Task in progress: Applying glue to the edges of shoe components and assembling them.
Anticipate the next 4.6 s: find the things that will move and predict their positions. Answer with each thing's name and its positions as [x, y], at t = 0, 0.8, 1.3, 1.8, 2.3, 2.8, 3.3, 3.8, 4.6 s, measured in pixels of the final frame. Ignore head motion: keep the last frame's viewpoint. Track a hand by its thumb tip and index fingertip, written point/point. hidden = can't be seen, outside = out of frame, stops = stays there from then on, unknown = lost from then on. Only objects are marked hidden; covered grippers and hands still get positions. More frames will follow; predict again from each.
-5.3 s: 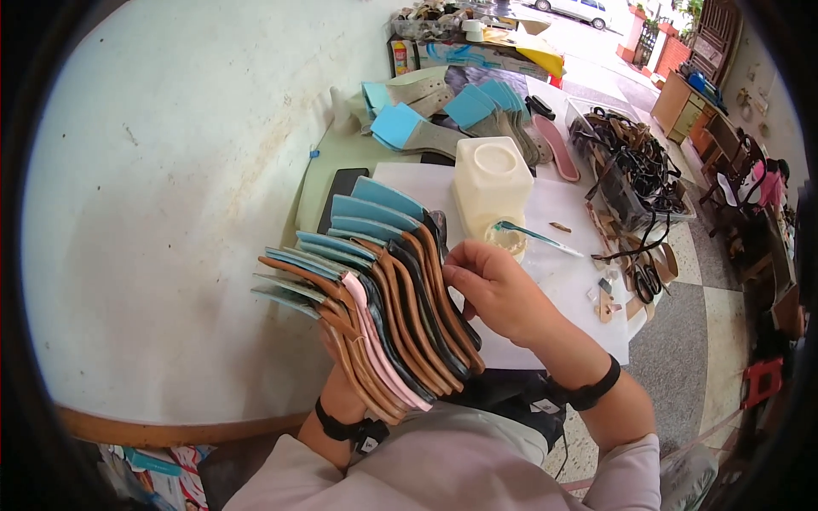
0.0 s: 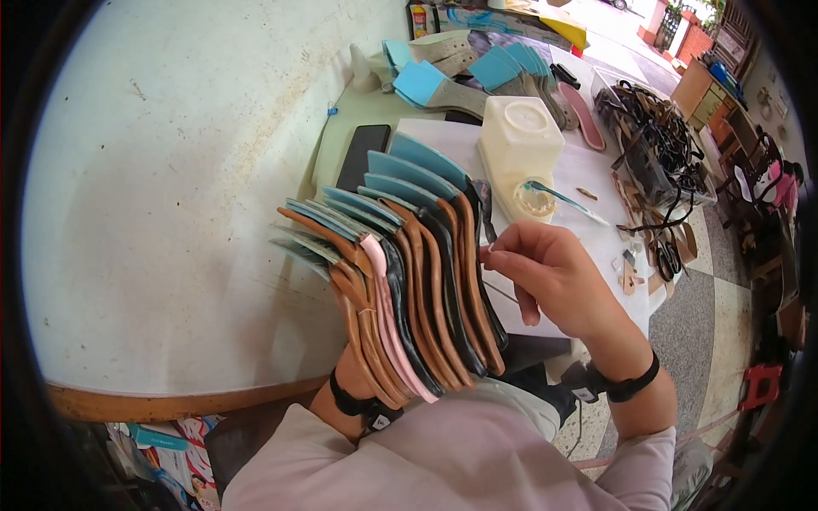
stack of shoe insoles with blue tips: hidden hidden [378, 229] [384, 232] [390, 235] [397, 238] [424, 258] [418, 265] [407, 265]
white rubber band: [497, 287] [536, 296] [473, 293] [420, 281] [411, 276] [421, 258] [441, 256] [440, 287] [421, 291]
right hand: [491, 257]/[492, 270] [551, 376]/[511, 291] [482, 457]/[453, 367] [409, 492]/[368, 326] [401, 410]/[362, 351] [424, 339]/[412, 356] [480, 328]/[470, 286] [526, 273]/[522, 220] [513, 276]/[501, 238]

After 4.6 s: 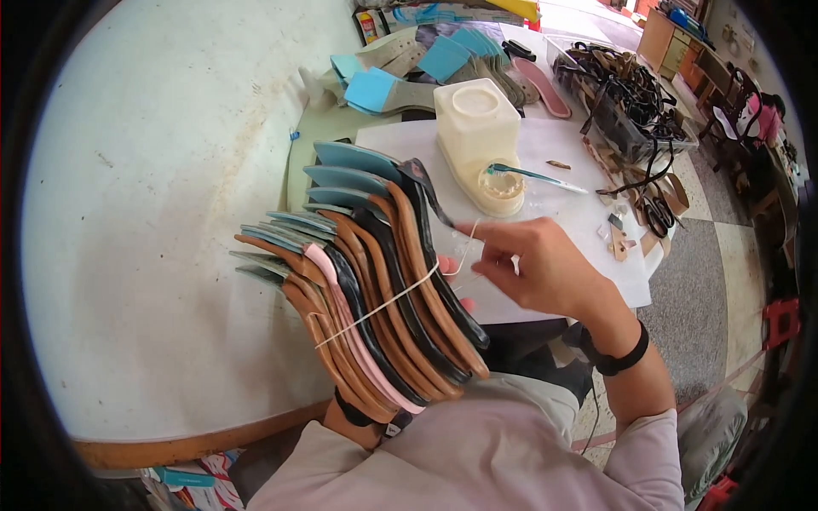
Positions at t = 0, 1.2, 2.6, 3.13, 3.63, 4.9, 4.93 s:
stack of shoe insoles with blue tips: [373, 275] [384, 269] hidden hidden [357, 273] [353, 261] [353, 262]
white rubber band: [396, 298] [405, 297] [406, 297] [409, 299] [390, 302] [370, 244] [369, 245]
right hand: [488, 266]/[467, 230] [485, 269]/[478, 269] [477, 268]/[510, 259] [476, 283]/[517, 255] [479, 292]/[490, 253] [515, 393]/[475, 321] [513, 396]/[474, 324]

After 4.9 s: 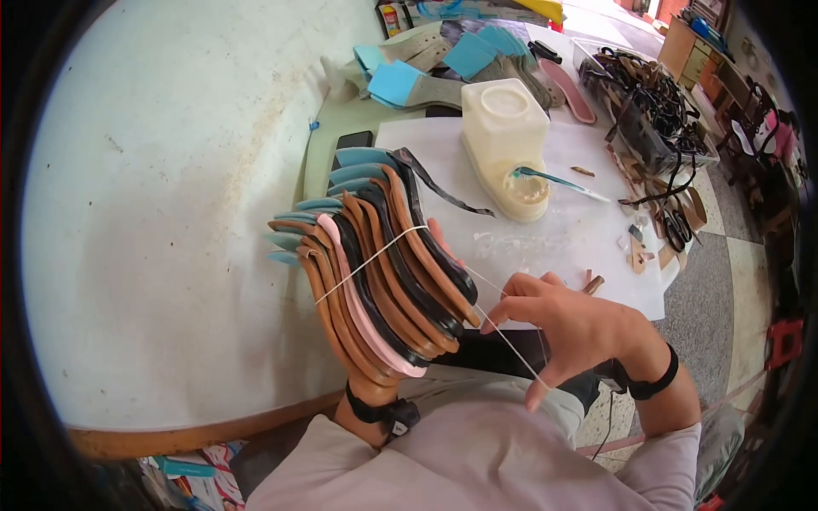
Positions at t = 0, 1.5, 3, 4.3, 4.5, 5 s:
stack of shoe insoles with blue tips: [372, 259] [355, 252] [359, 267] [344, 273] [340, 264] [359, 272]
white rubber band: [390, 243] [401, 261] [426, 248] [382, 277] [369, 275] [406, 278]
left hand: [370, 254]/[409, 223] [352, 288]/[353, 219] [385, 307]/[380, 242] [317, 325]/[320, 254] [308, 315]/[322, 247] [344, 338]/[329, 263]
right hand: [526, 404]/[492, 329] [469, 339]/[506, 303] [470, 326]/[476, 232] [484, 307]/[464, 219] [491, 323]/[466, 237] [488, 315]/[453, 198]

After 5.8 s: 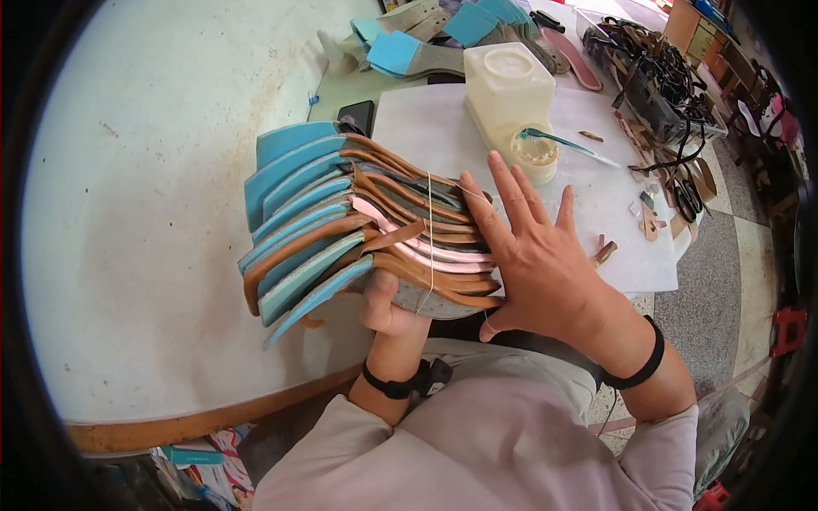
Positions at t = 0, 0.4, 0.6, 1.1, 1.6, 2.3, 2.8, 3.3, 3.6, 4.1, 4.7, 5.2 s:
stack of shoe insoles with blue tips: [368, 227] [357, 225] [356, 224] [366, 230] [386, 230] [391, 216] [364, 214] [381, 209] [382, 207] [386, 217] [391, 213] [394, 212]
white rubber band: [431, 236] [410, 234] [412, 234] [431, 228] [452, 187] [454, 299] [417, 233] [455, 246] [460, 248] [441, 251] [440, 225] [451, 240]
left hand: [378, 276]/[378, 190] [353, 253]/[358, 181] [358, 255]/[361, 182] [386, 259]/[373, 192] [434, 256]/[439, 202] [447, 257]/[436, 208] [357, 240]/[364, 182] [379, 250]/[397, 179] [390, 261]/[411, 187] [397, 226]/[434, 176] [392, 214]/[429, 174] [395, 256]/[418, 184]
right hand: [494, 320]/[471, 176] [475, 324]/[462, 175] [473, 324]/[464, 175] [484, 316]/[470, 170] [461, 312]/[464, 160] [464, 296]/[451, 204] [470, 321]/[464, 168] [457, 324]/[469, 159] [452, 330]/[470, 179] [440, 377]/[451, 237] [478, 305]/[474, 196] [473, 333]/[476, 163]

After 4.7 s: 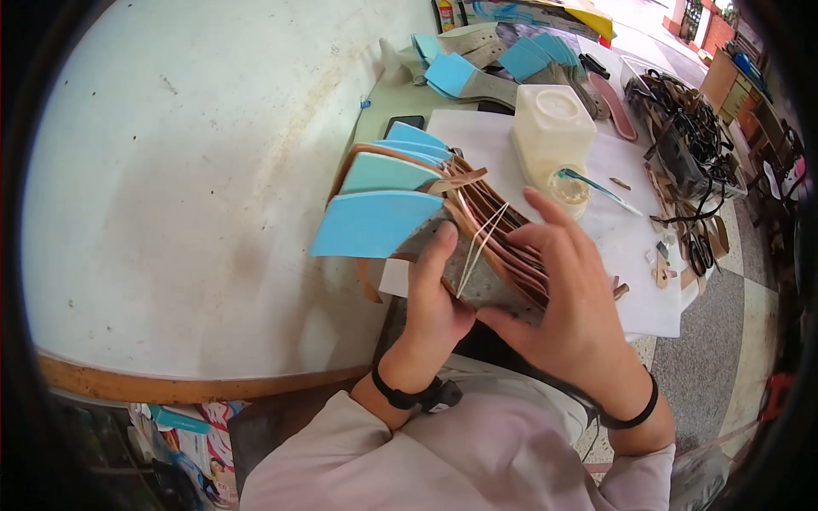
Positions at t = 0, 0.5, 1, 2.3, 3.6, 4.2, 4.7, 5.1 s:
stack of shoe insoles with blue tips: [437, 224] [441, 223] [457, 216] [493, 197] [423, 196] [412, 155] [420, 120] [534, 5]
white rubber band: [479, 243] [488, 257] [497, 269] [528, 244] [458, 257] [445, 201] [453, 153] [541, 4]
left hand: [439, 225]/[474, 195] [440, 262]/[464, 202] [471, 344]/[473, 232] [485, 280]/[478, 258] [411, 265]/[429, 189] [379, 199]/[421, 139] [325, 168]/[423, 114] [428, 201]/[447, 170]
right hand: [500, 320]/[515, 221] [492, 344]/[520, 192] [496, 349]/[528, 198] [540, 318]/[526, 207] [436, 332]/[484, 195] [445, 283]/[481, 135] [459, 235]/[487, 94] [576, 37]/[548, 33]

